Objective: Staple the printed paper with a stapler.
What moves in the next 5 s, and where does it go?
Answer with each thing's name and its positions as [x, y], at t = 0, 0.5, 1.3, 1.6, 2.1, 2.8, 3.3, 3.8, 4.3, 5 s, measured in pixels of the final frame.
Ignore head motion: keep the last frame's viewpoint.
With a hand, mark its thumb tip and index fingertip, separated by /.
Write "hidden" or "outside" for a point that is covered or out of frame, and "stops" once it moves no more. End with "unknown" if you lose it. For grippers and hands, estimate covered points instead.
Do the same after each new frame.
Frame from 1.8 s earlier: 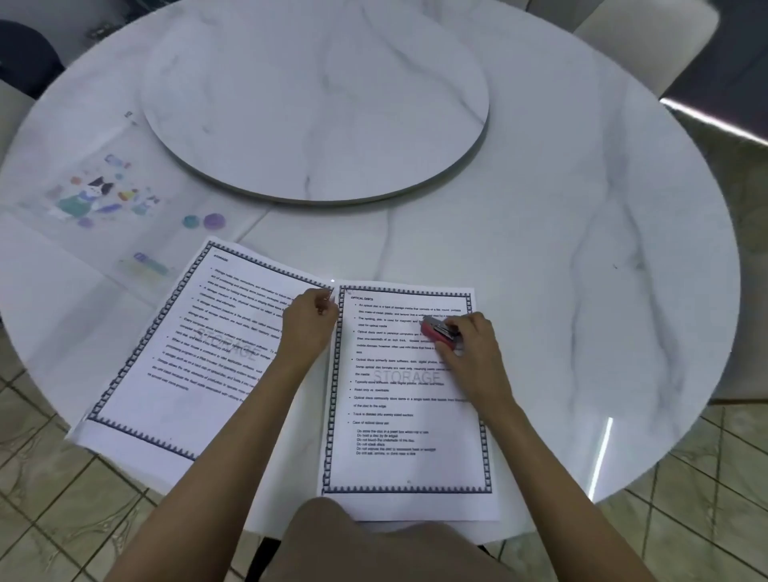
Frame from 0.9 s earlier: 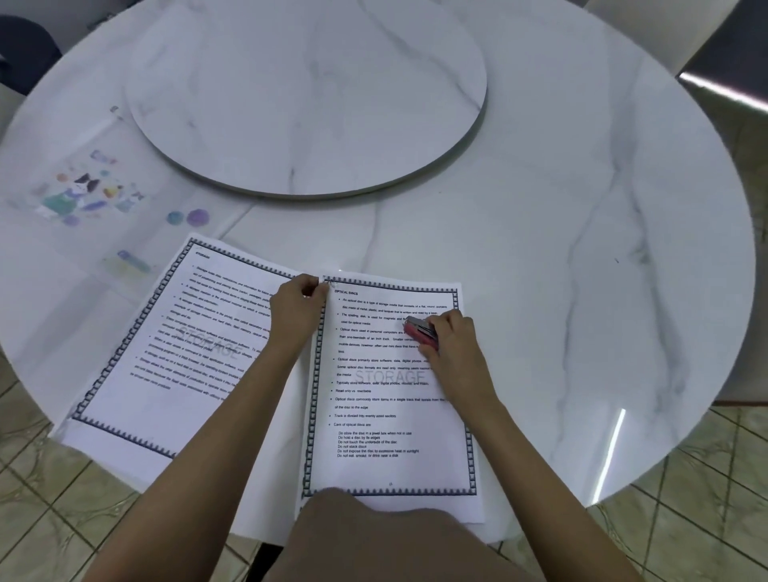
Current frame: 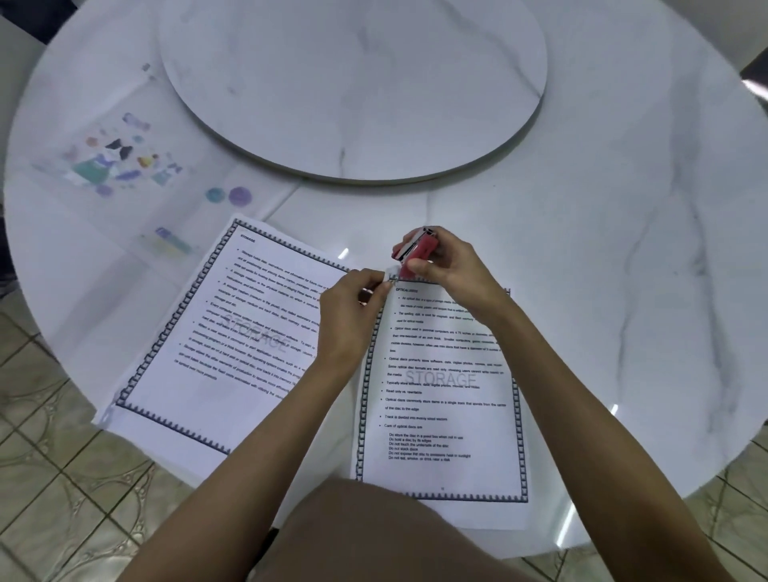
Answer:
small red stapler: [415, 251] [411, 249] [404, 264] [405, 274] [403, 269] [399, 275] [394, 275] [405, 272] [476, 280] [526, 302]
printed sheets headed Optical Discs: [442, 394] [435, 393] [434, 396] [435, 400] [433, 401] [433, 405] [425, 397] [430, 407] [435, 408] [434, 390]
left hand: [388, 280]/[390, 278] [382, 280]/[385, 279] [389, 284]/[388, 289] [392, 288]/[388, 290] [387, 296]/[382, 302] [385, 300]/[385, 306] [374, 293]/[372, 293] [374, 307]/[373, 306] [376, 347]/[366, 368] [381, 325]/[382, 322]
right hand: [406, 263]/[404, 243] [404, 262]/[398, 242] [394, 298]/[385, 263] [394, 308]/[388, 279] [390, 298]/[383, 268] [387, 307]/[384, 280] [383, 298]/[381, 278] [388, 299]/[385, 272] [457, 297]/[465, 271] [525, 313]/[535, 294]

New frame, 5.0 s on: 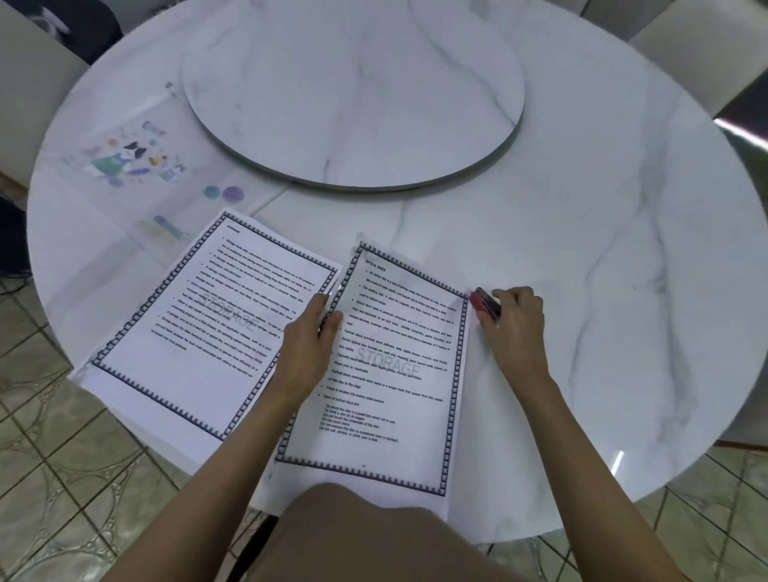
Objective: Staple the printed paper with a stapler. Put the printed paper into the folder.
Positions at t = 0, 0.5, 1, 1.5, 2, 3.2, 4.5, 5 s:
printed sheets headed Optical Discs: [384, 372] [334, 344] [232, 319] [225, 324] [208, 312] [301, 269] [328, 310] [328, 310]
clear zip folder with cat print: [163, 182] [163, 182] [163, 182] [163, 182] [163, 182] [163, 182] [175, 191] [153, 220]
left hand: [338, 306]/[341, 305] [284, 273]/[291, 277] [198, 246]/[201, 248] [193, 258]/[201, 251] [182, 227]/[197, 215] [233, 236]/[242, 238] [170, 261]/[180, 239] [94, 291]/[120, 264]
right hand: [483, 312]/[495, 296] [412, 330]/[413, 324] [309, 322]/[309, 315] [293, 319]/[307, 312] [283, 303]/[291, 294] [341, 273]/[353, 263] [242, 247]/[244, 225] [236, 254]/[255, 232]

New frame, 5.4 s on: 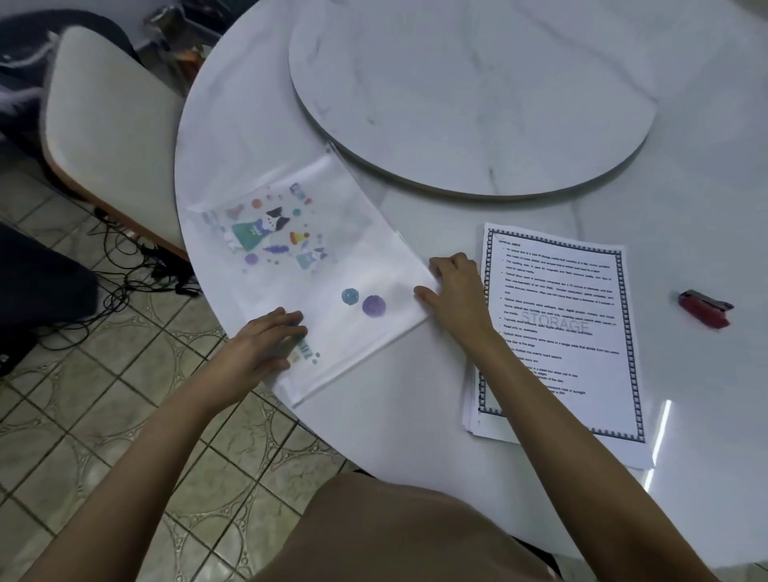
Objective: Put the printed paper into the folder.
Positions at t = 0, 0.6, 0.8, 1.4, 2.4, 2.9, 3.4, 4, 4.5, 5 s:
printed sheets headed Optical Discs: [559, 335] [559, 335] [559, 335] [559, 335] [549, 332] [548, 333] [555, 335] [609, 332] [641, 293] [647, 312]
clear zip folder with cat print: [312, 271] [318, 282] [309, 290] [336, 313] [366, 323] [371, 323] [379, 319] [393, 312] [409, 308] [427, 308]
left hand: [288, 362]/[307, 327] [296, 361]/[301, 324] [297, 331]/[294, 302] [416, 284]/[392, 249] [453, 321]/[438, 291] [455, 332]/[440, 297] [461, 322]/[449, 292] [470, 314]/[460, 284] [490, 309]/[477, 279] [500, 308]/[494, 278]
right hand: [418, 286]/[432, 264] [419, 285]/[424, 274] [403, 299]/[405, 297] [422, 343]/[423, 338] [598, 323]/[640, 329] [595, 334]/[636, 326] [617, 327]/[612, 313] [690, 324]/[686, 298] [717, 319]/[723, 301] [718, 336]/[724, 318]

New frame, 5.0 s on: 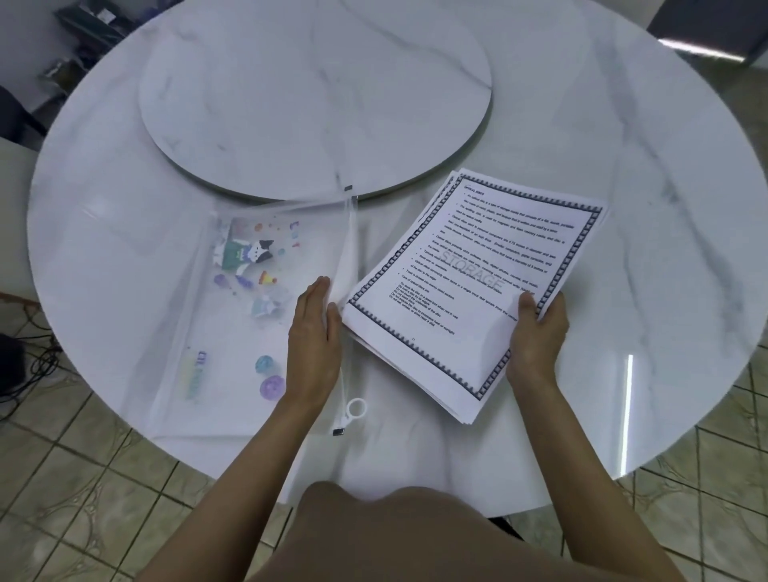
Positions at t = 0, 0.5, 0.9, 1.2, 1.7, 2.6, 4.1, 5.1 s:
printed sheets headed Optical Discs: [470, 282] [434, 298] [452, 305] [452, 298] [441, 302] [375, 304] [292, 307] [335, 308]
clear zip folder with cat print: [262, 316] [281, 309] [285, 310] [285, 311] [288, 310] [314, 312] [319, 323] [328, 324]
left hand: [328, 303]/[325, 277] [358, 298]/[347, 271] [360, 302]/[349, 274] [364, 306]/[355, 277] [359, 308]/[358, 282] [346, 287]/[339, 266] [220, 302]/[228, 288] [317, 344]/[311, 320]
right hand: [529, 293]/[535, 275] [484, 294]/[485, 278] [500, 291]/[494, 271] [496, 281]/[487, 263] [481, 284]/[471, 272] [418, 290]/[414, 277] [374, 298]/[370, 284] [448, 352]/[439, 342]

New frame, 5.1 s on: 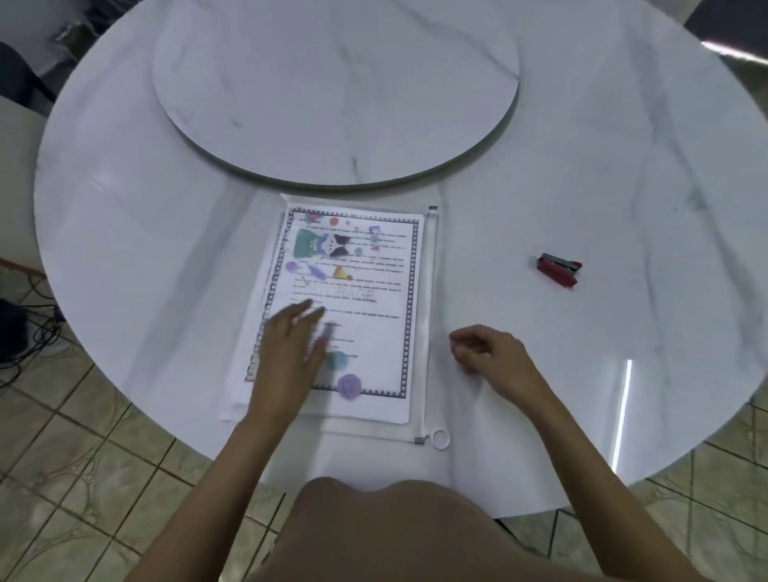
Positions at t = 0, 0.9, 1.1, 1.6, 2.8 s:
clear zip folder with cat print: [338, 314] [339, 297] [340, 297] [353, 312] [388, 324]
left hand: [326, 335]/[321, 309] [414, 393]/[418, 386] [414, 394]/[419, 386] [432, 405]/[434, 401] [438, 384]/[449, 359]
right hand: [459, 350]/[450, 339] [431, 386]/[427, 401] [426, 384]/[428, 400] [438, 321]/[441, 334] [506, 243]/[498, 236]

